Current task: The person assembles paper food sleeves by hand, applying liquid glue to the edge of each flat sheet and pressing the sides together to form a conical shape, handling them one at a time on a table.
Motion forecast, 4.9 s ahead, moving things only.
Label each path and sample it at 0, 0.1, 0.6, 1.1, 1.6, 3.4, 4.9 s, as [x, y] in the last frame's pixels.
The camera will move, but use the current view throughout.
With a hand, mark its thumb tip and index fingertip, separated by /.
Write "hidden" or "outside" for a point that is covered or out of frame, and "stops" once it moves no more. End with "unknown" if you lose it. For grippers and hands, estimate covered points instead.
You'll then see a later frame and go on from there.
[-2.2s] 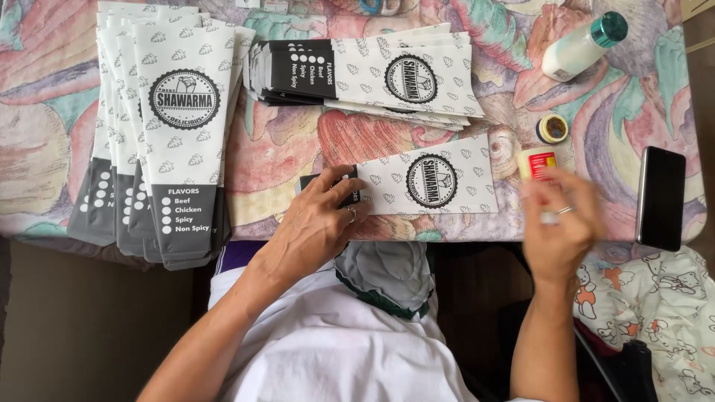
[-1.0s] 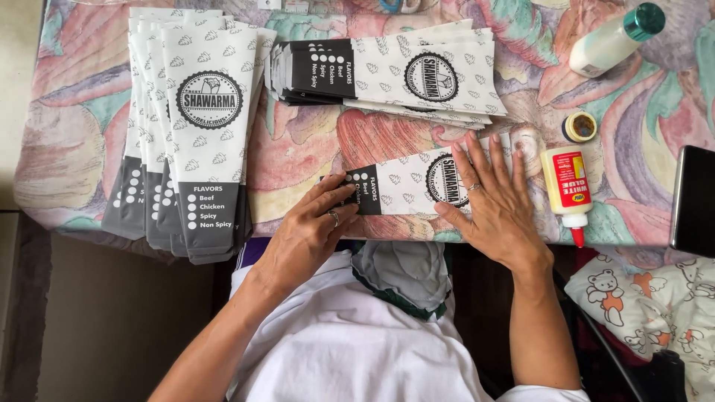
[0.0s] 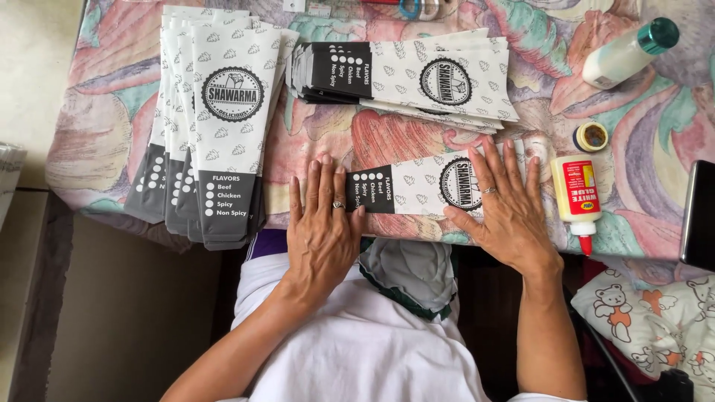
shawarma paper sleeve: [430, 185] [429, 186] [436, 185] [433, 186] [426, 189] [342, 146] [358, 163]
clear plastic ruler: [369, 16] [369, 16] [369, 16] [369, 16] [369, 16] hidden [532, 241]
left hand: [362, 207]/[339, 167] [365, 206]/[335, 167] [415, 219]/[408, 175] [421, 248]/[416, 188] [399, 232]/[418, 196] [362, 189]/[372, 157] [387, 181]/[404, 164]
right hand: [445, 212]/[472, 147] [446, 213]/[472, 148] [466, 207]/[487, 151] [530, 217]/[509, 164] [489, 193]/[495, 183] unknown

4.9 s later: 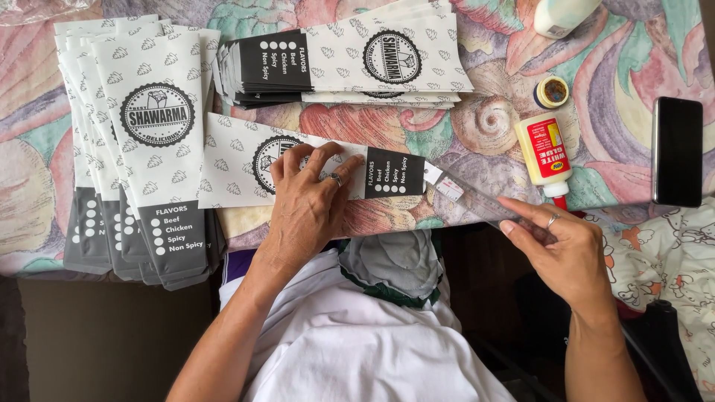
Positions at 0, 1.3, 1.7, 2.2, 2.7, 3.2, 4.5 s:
clear plastic ruler: [503, 218] [464, 192] [446, 186] [442, 192] [425, 186] [433, 190] [434, 194]
left hand: [345, 179]/[360, 159] [347, 179]/[362, 156] [345, 180]/[362, 156] [339, 177]/[375, 163] [356, 179]/[380, 166] [357, 179]/[382, 163] [345, 164]/[373, 165]
right hand: [505, 227]/[505, 199] [493, 214]/[485, 193] [483, 203]/[471, 183] [469, 191]/[459, 170] [434, 190]/[430, 183] [454, 193]/[450, 185] [454, 187]/[453, 179]

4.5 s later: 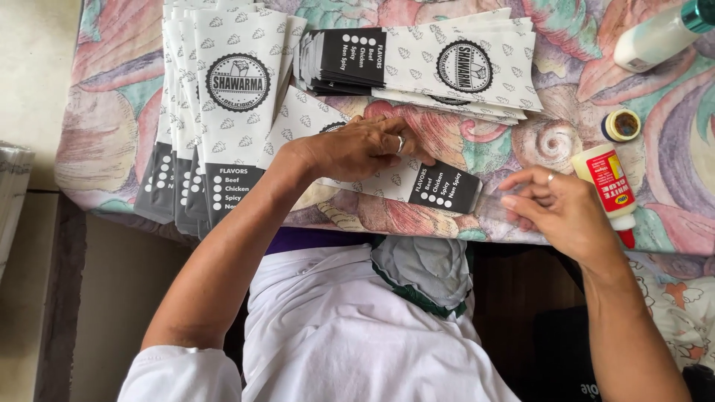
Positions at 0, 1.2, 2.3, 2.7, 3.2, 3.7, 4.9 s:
shawarma paper sleeve: [371, 160] [366, 158] [369, 157] [373, 161] [393, 193] [371, 204] [235, 122]
clear plastic ruler: [487, 203] [567, 243] [512, 275] [530, 278] [580, 64] outside outside
left hand: [401, 160]/[427, 166] [422, 200]/[426, 170] [410, 199]/[426, 171] [406, 194]/[435, 169] [408, 237]/[440, 220] [398, 229]/[416, 209] [320, 164]/[305, 151]
right hand: [504, 201]/[503, 193] [579, 248]/[579, 230] [475, 271]/[481, 209] [490, 265]/[496, 218] [588, 100]/[595, 67] outside [529, 63]/[534, 20]

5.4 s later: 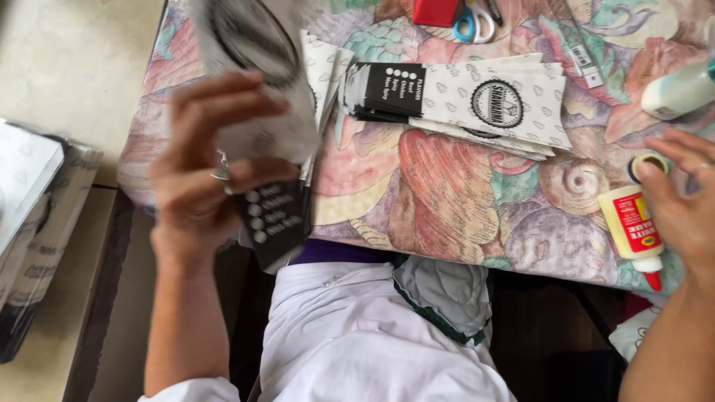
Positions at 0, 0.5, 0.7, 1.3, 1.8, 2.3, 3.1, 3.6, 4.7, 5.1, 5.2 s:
shawarma paper sleeve: [264, 117] [260, 134] [257, 128] [238, 125] stops
shawarma paper sleeve: [464, 98] [464, 98] [464, 98] [459, 120] [459, 191] [468, 188] [471, 192] [468, 187] [464, 192] [472, 190] [471, 190]
white glue bottle with red label: [633, 228] [633, 228] [633, 228] [633, 228] [617, 211] outside [642, 234] [523, 223] [634, 222] stops
left hand: [302, 184]/[294, 165] [275, 165]/[300, 160] [308, 152]/[310, 118] [303, 162]/[291, 115] [419, 220]/[416, 203] [423, 215]/[427, 203] [419, 180]/[410, 183] [416, 175]/[408, 181] [432, 233]/[442, 205] [432, 239]/[446, 214] [430, 240]/[444, 214]
right hand: [645, 162]/[651, 139] [644, 184]/[652, 158] [586, 158]/[592, 136] [498, 143]/[490, 135] [600, 214]/[619, 185] [703, 243]/outside [623, 235]/[669, 237] [513, 230]/[549, 217] [644, 211]/[673, 182] [464, 249]/[477, 198] [433, 273]/[454, 198]

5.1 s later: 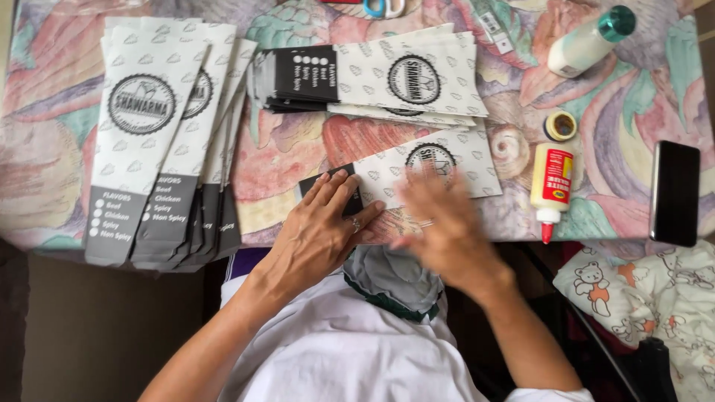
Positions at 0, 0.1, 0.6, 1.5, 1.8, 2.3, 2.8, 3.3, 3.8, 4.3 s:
shawarma paper sleeve: [402, 175] [401, 176] [398, 178] [397, 186] [381, 214] [169, 137] [174, 143] stops
shawarma paper sleeve: [378, 77] [378, 77] [378, 77] [378, 77] [378, 77] [383, 112] [422, 180] stops
white glue bottle with red label: [553, 182] [553, 182] [553, 182] [553, 182] [553, 182] [553, 182] [553, 182] [625, 202] [541, 198] [590, 198]
left hand: [371, 231]/[381, 204] [368, 232]/[379, 204] [320, 246]/[331, 216] [383, 235]/[366, 185] [362, 235]/[345, 221] [138, 162]/[86, 143] [361, 213]/[376, 192] [376, 201]/[374, 199] [365, 184]/[355, 193] [364, 180]/[357, 189]
right hand: [403, 237]/[407, 183] [375, 267]/[385, 187] [453, 236]/[495, 175] [431, 204]/[453, 147] [480, 135]/[495, 122] [441, 137]/[427, 125] [549, 188]/[581, 159] [605, 205]/[634, 185] [523, 201]/[552, 188] [575, 198]/[612, 188]

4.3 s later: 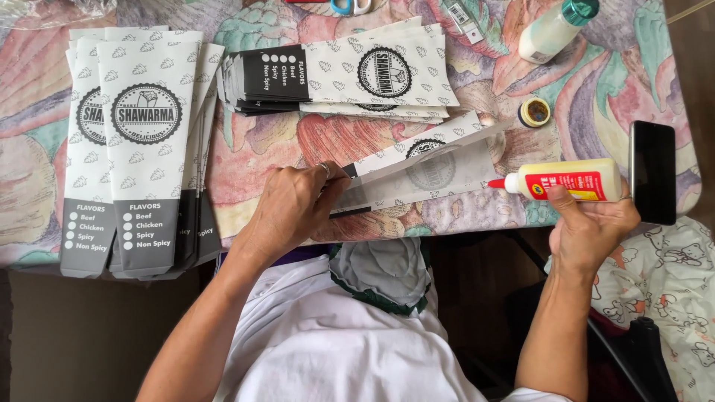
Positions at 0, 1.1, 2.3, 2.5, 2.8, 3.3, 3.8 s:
shawarma paper sleeve: [400, 172] [383, 180] [366, 180] stops
white glue bottle with red label: [563, 182] [550, 165] [534, 167] stops
left hand: [340, 177]/[333, 186] [342, 220]/[343, 206] [302, 209]/[318, 199] [306, 211]/[323, 205] [308, 215]/[326, 207] [350, 190]/[357, 183] [288, 193]/[272, 166]
right hand: [552, 183]/[588, 171] [565, 153]/[569, 149] [441, 202]/[436, 204] [436, 197]/[436, 199] [370, 194]/[369, 156] [375, 212]/[373, 148] [379, 210]/[373, 148]

